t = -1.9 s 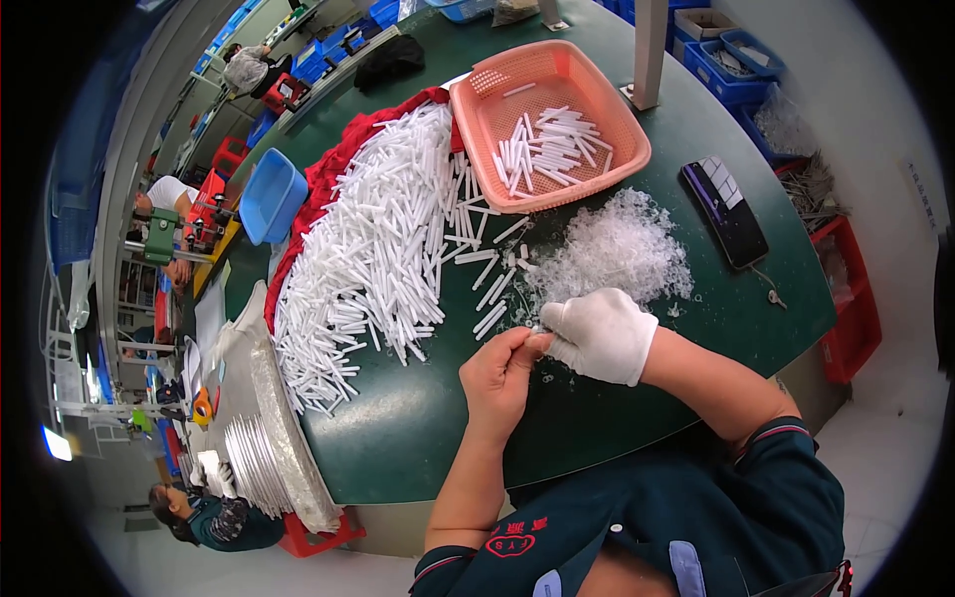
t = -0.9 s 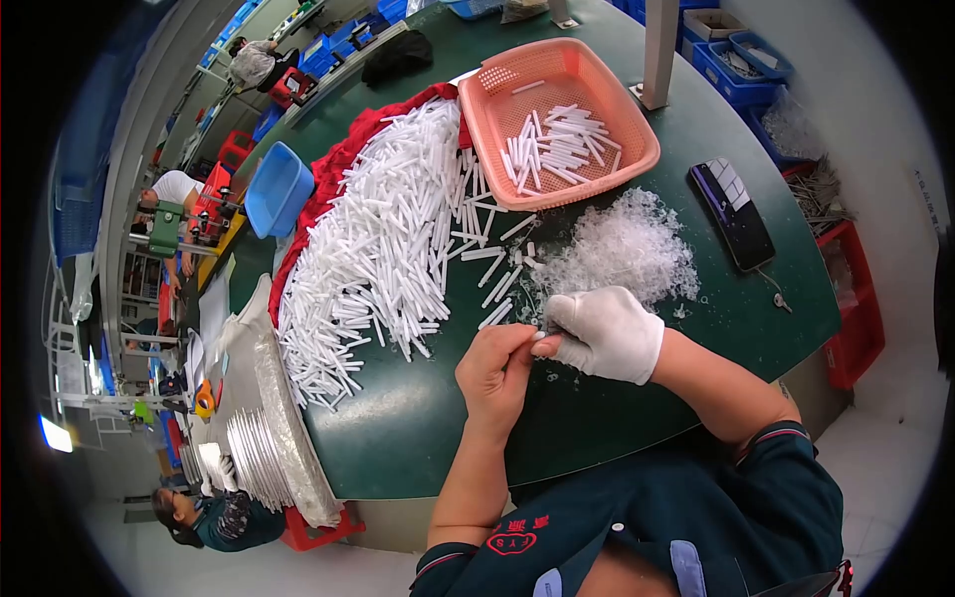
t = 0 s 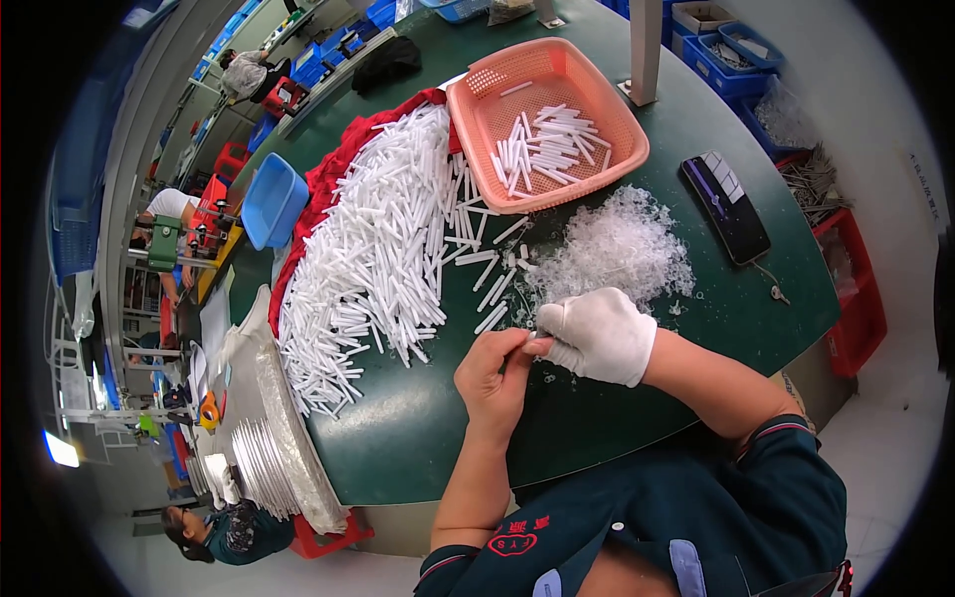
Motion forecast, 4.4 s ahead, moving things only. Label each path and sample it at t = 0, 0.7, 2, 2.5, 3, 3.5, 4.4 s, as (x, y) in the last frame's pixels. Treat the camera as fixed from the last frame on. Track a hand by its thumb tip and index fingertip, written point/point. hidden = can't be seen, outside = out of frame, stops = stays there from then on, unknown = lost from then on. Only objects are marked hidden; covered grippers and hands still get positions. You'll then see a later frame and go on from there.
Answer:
white plastic tube: (533, 337) (532, 330) (533, 320) (539, 320) (542, 325) (535, 317) (543, 326)
left hand: (529, 341)/(523, 335) (529, 341)/(540, 327) (529, 335)/(527, 319) (535, 337)/(539, 321) (538, 341)/(543, 325) (534, 332)/(531, 315) (548, 341)/(544, 322)
right hand: (539, 348)/(556, 329) (543, 330)/(555, 313) (547, 320)/(562, 305) (546, 326)/(563, 305) (547, 325)/(570, 309) (551, 312)/(569, 315) (549, 323)/(568, 310)

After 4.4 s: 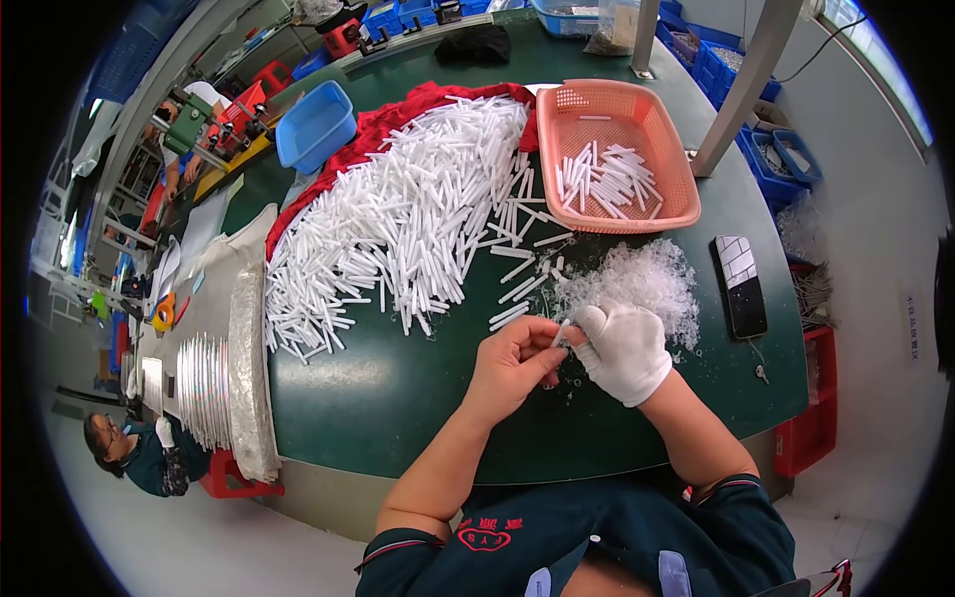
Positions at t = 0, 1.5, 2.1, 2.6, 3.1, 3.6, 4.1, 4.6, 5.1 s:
white plastic tube: (560, 334) (559, 333) (558, 328) (554, 328) (558, 332) (558, 338) (561, 328) (582, 317) (581, 312)
left hand: (560, 350)/(561, 331) (560, 356)/(562, 322) (555, 347)/(559, 319) (556, 347)/(556, 319) (559, 353)/(561, 323) (557, 352)/(560, 326) (554, 342)/(560, 319) (575, 333)/(581, 314) (575, 326)/(573, 308)
right hand: (568, 333)/(587, 327) (566, 336)/(582, 324) (572, 328)/(580, 335) (579, 321)/(588, 316) (563, 340)/(580, 325) (572, 333)/(593, 331) (576, 327)/(585, 332) (595, 314)/(598, 309) (603, 301)/(602, 295)

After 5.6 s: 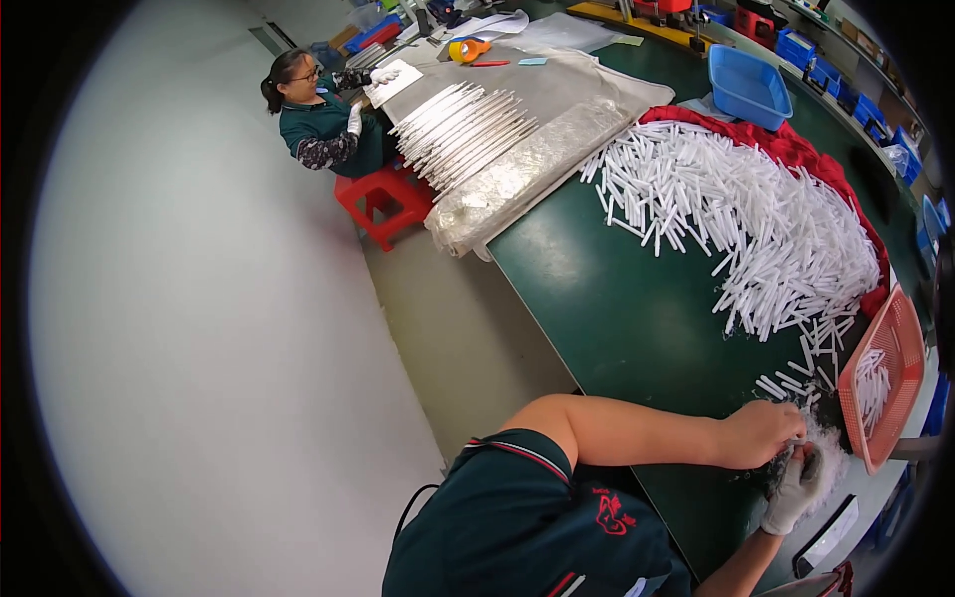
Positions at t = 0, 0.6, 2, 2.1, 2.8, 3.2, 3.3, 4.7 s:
white plastic tube: (792, 439) hidden (801, 415) (800, 415) (783, 435) stops
left hand: (782, 445)/(795, 433) (776, 447)/(790, 436) (792, 418)/(800, 416) (790, 416)/(799, 415) (776, 434)/(782, 437) (779, 440)/(786, 443) (779, 441)/(786, 443) (769, 439)/(783, 429)
right hand: (798, 449)/(800, 446) (799, 450)/(800, 447) (837, 473)/(837, 467) (827, 467)/(829, 461) (782, 449)/(801, 444) (780, 445)/(798, 444) (780, 445)/(798, 445) (838, 469)/(811, 483)

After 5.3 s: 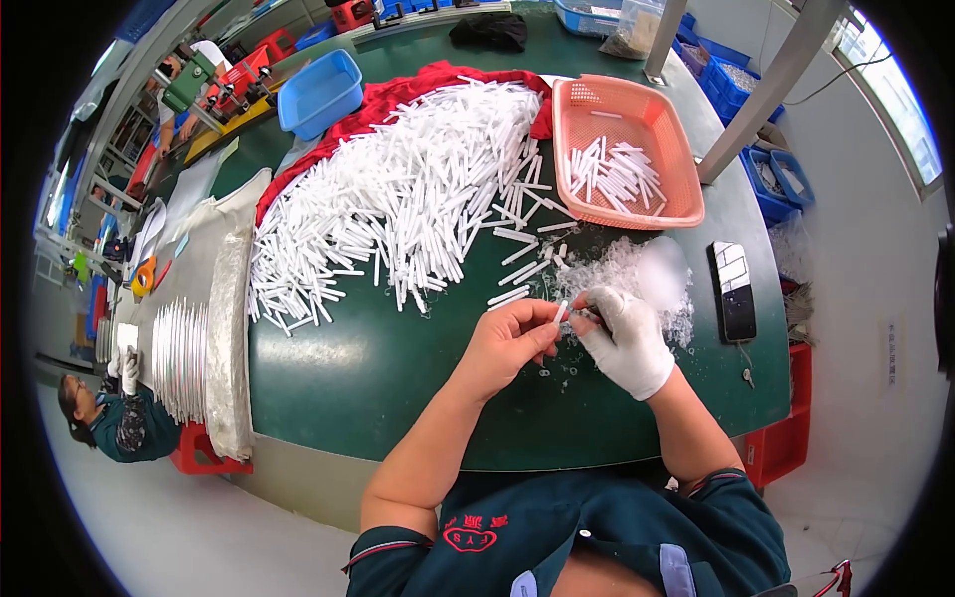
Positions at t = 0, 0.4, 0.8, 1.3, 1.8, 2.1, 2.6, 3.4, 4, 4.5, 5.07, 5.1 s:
white plastic tube: (560, 313) (563, 316) (567, 319) (569, 327) (558, 310) (560, 315) (574, 311) (609, 234) hidden hidden hidden hidden
white plastic tube: (509, 301) (509, 301) (509, 301) (509, 301) (509, 301) (509, 301) (509, 301) (509, 301) (515, 295) (535, 304) (560, 324) (559, 324)
red-handled trimming knife: (588, 313) hidden hidden hidden hidden hidden (628, 347) (626, 327) (590, 367) (599, 370) (578, 326) (578, 326)
right hand: (575, 323)/(585, 306) (565, 329)/(582, 310) (566, 327)/(586, 310) (576, 321)/(592, 328) (600, 298)/(602, 302) (580, 320)/(583, 302) (594, 296)/(597, 298) (631, 235)/(628, 251) (580, 298)/(571, 310) (570, 303)/(562, 313) (553, 331)/(562, 323) (552, 333)/(562, 324)

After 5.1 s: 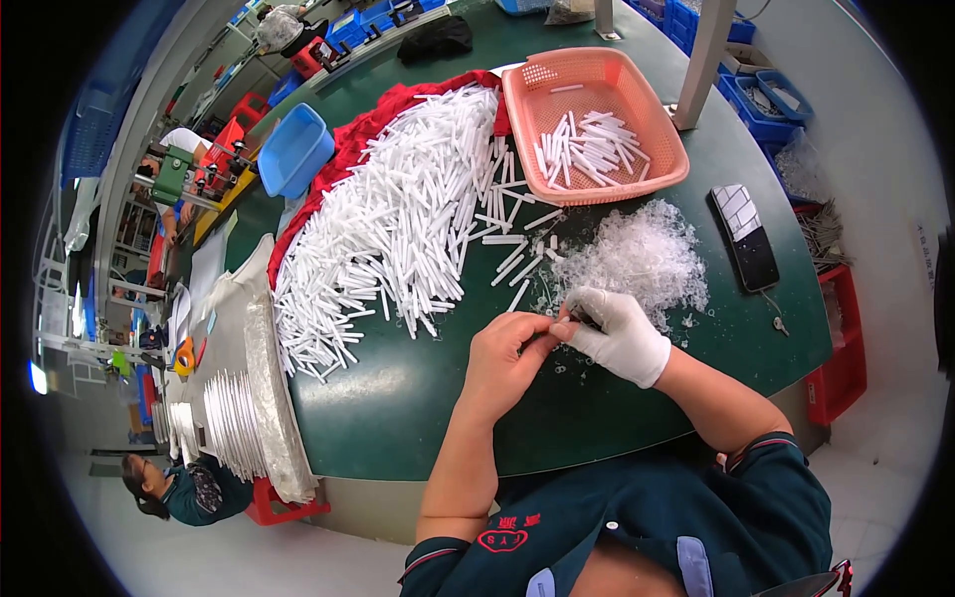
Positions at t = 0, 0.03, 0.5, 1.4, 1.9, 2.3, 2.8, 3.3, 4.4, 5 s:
white plastic tube: (558, 322) (558, 323) (552, 326) (553, 325) (551, 322) (557, 316) (561, 290) hidden hidden hidden
white plastic tube: (518, 296) (518, 296) (518, 296) (518, 296) (518, 296) (518, 296) (518, 296) (521, 293) (508, 309) (550, 313)
red-handled trimming knife: (582, 318) (582, 318) hidden hidden hidden (633, 348) (629, 348) (628, 275) (565, 307) (580, 310)
left hand: (550, 337)/(554, 322) (550, 337)/(552, 325) (538, 331)/(539, 322) (541, 336)/(541, 325) (540, 332)/(540, 325) (538, 325)/(535, 318) (527, 315)/(524, 312) (513, 307)/(509, 291) (514, 313)/(499, 296) (547, 324)/(549, 307)
right hand: (557, 329)/(567, 318) (556, 332)/(566, 320) (553, 336)/(574, 327) (554, 332)/(584, 327) (555, 335)/(581, 329) (574, 301)/(582, 310) (590, 278)/(597, 294) (611, 181)/(604, 194) (556, 318)/(560, 312) (556, 321)/(566, 317)

